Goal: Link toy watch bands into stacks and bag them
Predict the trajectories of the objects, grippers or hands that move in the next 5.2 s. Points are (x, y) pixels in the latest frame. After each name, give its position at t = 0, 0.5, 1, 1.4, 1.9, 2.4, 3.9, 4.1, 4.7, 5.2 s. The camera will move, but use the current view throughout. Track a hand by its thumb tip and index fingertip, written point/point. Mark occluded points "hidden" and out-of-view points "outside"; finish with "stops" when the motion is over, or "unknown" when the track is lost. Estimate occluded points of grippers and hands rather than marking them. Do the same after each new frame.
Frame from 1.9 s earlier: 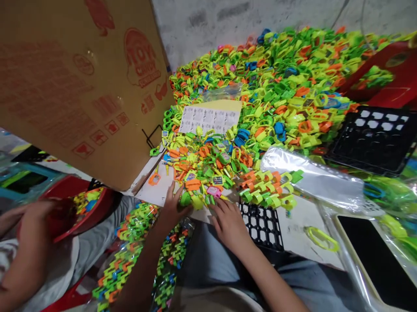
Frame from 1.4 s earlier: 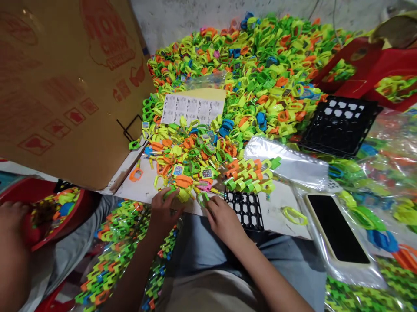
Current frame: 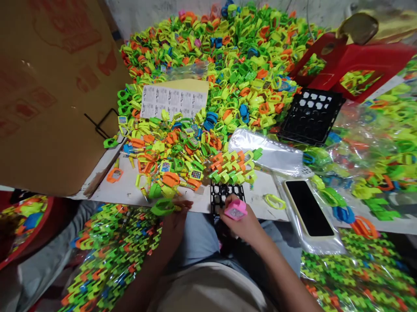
black perforated rack: (225, 196) (225, 196) (225, 196) (225, 196) (225, 196) (225, 196) (223, 208) (230, 201) (235, 202) (235, 202)
pink toy watch: (236, 209) (223, 200) (213, 186) (217, 188) stops
green toy watch: (163, 207) (182, 199) (200, 178) (212, 175) (231, 218) (240, 192) (226, 188) stops
left hand: (184, 208)/(185, 206) (204, 206)/(204, 201) (216, 191)/(213, 185) (216, 191)/(209, 190) (221, 236)/(224, 219) (221, 194)/(221, 180) (181, 181)/(178, 170) (171, 182)/(171, 174) (153, 149)/(129, 125) (171, 193)/(176, 194)
right hand: (219, 211)/(221, 210) (218, 198)/(214, 196) (215, 194)/(214, 193) (216, 193)/(212, 190) (220, 231)/(220, 225) (226, 193)/(225, 195) (229, 197)/(226, 193) (229, 207)/(225, 207) (191, 227)/(185, 224) (194, 225)/(189, 217)

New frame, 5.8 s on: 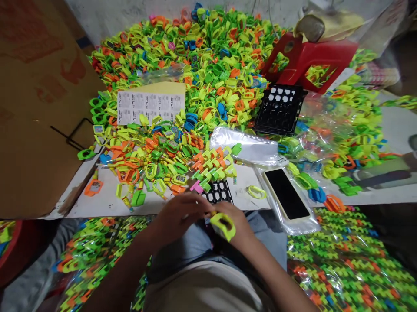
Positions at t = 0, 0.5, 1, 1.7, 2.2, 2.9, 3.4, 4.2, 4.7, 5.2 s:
black perforated rack: (218, 192) (210, 201) (211, 203) (213, 205) (211, 203) (219, 197) (219, 201) (224, 203) (215, 207) (215, 201)
yellow toy watch: (223, 226) (227, 190) (220, 187) (213, 182) (213, 186) stops
green toy watch: (138, 198) (138, 198) (138, 198) (138, 198) (136, 199) (207, 225) (238, 188) (224, 179) (222, 184) (222, 184)
left hand: (203, 210)/(211, 211) (209, 187)/(211, 180) (215, 193)/(211, 181) (216, 182)/(215, 168) (148, 196)/(138, 190) (202, 232)/(209, 215) (222, 185)/(223, 179) (228, 179)/(223, 167) (206, 188)/(200, 174) (115, 209)/(112, 218)
right hand: (211, 215)/(207, 212) (215, 189)/(214, 190) (216, 192)/(211, 193) (214, 191)/(212, 194) (222, 198)/(219, 192) (209, 219)/(204, 216) (225, 189)/(221, 188) (225, 188)/(221, 191) (222, 191)/(220, 192) (214, 220)/(209, 214)

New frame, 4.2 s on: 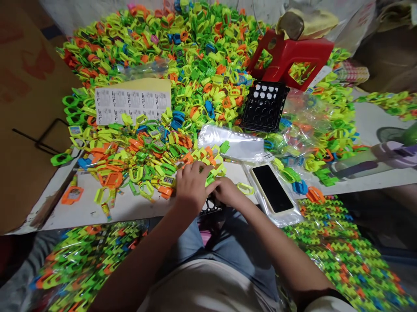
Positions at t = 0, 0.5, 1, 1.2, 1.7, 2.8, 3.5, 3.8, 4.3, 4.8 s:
black perforated rack: (211, 204) (203, 208) (202, 203) (202, 203) (211, 205) (215, 205) (203, 202) (200, 202) (200, 203) (182, 211)
pink toy watch: (181, 193) (181, 193) (181, 193) (181, 193) (181, 193) (181, 193) (181, 193) (184, 189) (198, 180) (198, 180)
green toy watch: (211, 179) (208, 185) (208, 185) (208, 185) (208, 185) (208, 185) (208, 185) (206, 186) (207, 185) hidden
yellow toy watch: hidden hidden (72, 198) (190, 214) (232, 190) (218, 176) (216, 179) (213, 184) (216, 182) hidden
left hand: (216, 179)/(210, 167) (193, 190)/(186, 176) (95, 219)/(92, 229) (162, 232)/(157, 234) (214, 186)/(216, 176) (219, 182)/(223, 165) (170, 173)/(169, 158) (178, 169)/(180, 156) (156, 185)/(158, 170) (163, 196)/(161, 185)
right hand: (214, 188)/(210, 191) (211, 191)/(209, 192) (202, 221)/(197, 216) (182, 238)/(178, 222) (217, 189)/(216, 187) (218, 188)/(216, 192) (231, 156)/(224, 148) (212, 153)/(208, 143) (235, 167)/(228, 160) (198, 229)/(194, 221)

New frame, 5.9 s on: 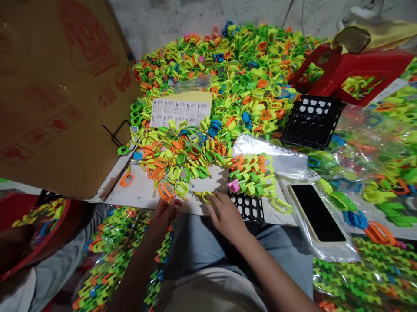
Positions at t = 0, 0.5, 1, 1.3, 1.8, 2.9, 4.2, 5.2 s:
black perforated rack: (248, 207) (248, 207) (248, 207) (248, 207) (254, 204) (248, 202) (253, 201) (246, 207)
orange toy watch: (167, 192) (204, 206) (202, 201) (221, 203) (219, 189) (261, 207) (237, 195) (244, 196)
yellow toy watch: (206, 197) (242, 212) (248, 205) (244, 206) (235, 195) (231, 195) stops
left hand: (178, 201)/(178, 200) (222, 223)/(216, 223) (225, 215)/(218, 208) (243, 220)/(235, 200) (237, 197)/(228, 191) (235, 204)/(237, 187) (243, 197)/(244, 183) (186, 206)/(189, 204)
right hand: (207, 204)/(204, 196) (234, 223)/(234, 209) (233, 203)/(230, 200) (234, 205)/(229, 204) (234, 201)/(228, 203) (245, 204)/(243, 202) (238, 203)/(234, 205) (218, 223)/(211, 222)

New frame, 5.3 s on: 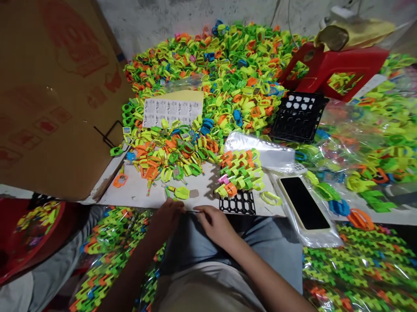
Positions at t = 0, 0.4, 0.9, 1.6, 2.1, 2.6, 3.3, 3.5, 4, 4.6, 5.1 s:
black perforated rack: (238, 202) (238, 202) (238, 202) (234, 203) (238, 201) (237, 201) (242, 195) (243, 195) (242, 200) (242, 197) (228, 202)
green toy watch: (170, 192) (168, 205) (243, 213) (250, 197) (250, 195) (247, 193) (242, 190) (242, 189) (244, 189) (247, 189) (242, 188)
left hand: (181, 208)/(184, 207) (181, 221)/(179, 219) (210, 233)/(210, 233) (246, 206)/(241, 188) (252, 203)/(241, 187) (249, 200)/(245, 180) (241, 193)/(249, 178) (239, 193)/(249, 177) (246, 196)/(245, 177) (241, 195)/(241, 186) (205, 190)/(208, 179)
right hand: (197, 213)/(193, 211) (175, 220)/(178, 215) (223, 222)/(229, 227) (238, 200)/(236, 197) (242, 203)/(236, 201) (236, 202)/(230, 201) (238, 203)/(233, 203) (237, 201)/(233, 203) (240, 199)/(234, 201) (238, 198)/(234, 199) (235, 197)/(232, 199)

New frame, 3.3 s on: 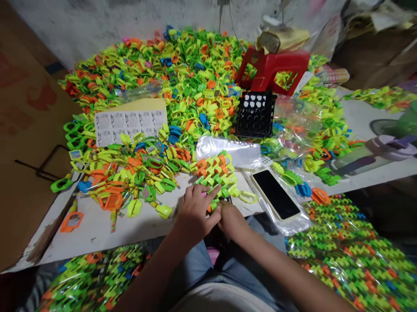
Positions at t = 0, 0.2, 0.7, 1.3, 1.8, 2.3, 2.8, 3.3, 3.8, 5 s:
black perforated rack: (220, 202) (221, 202) (221, 208) (219, 205) (208, 213) (211, 211) (213, 209) (214, 215) (217, 212) (217, 211)
yellow toy watch: (164, 211) (164, 211) (164, 211) (164, 211) (167, 216) (171, 223) (240, 209) (225, 205) (219, 201) (208, 199)
left hand: (216, 204)/(221, 186) (214, 204)/(221, 185) (221, 206)/(217, 186) (217, 206)/(215, 196) (178, 210)/(180, 196) (175, 239)/(170, 238) (212, 214)/(212, 199) (222, 219)/(216, 197) (220, 208)/(220, 188) (217, 205)/(222, 190)
right hand: (218, 211)/(213, 212) (217, 210)/(213, 213) (219, 207)/(214, 210) (217, 207)/(214, 208) (214, 206)/(211, 208) (216, 234)/(212, 218) (222, 210)/(227, 209) (220, 210)/(214, 210) (216, 211)/(208, 210) (217, 208)/(212, 208)

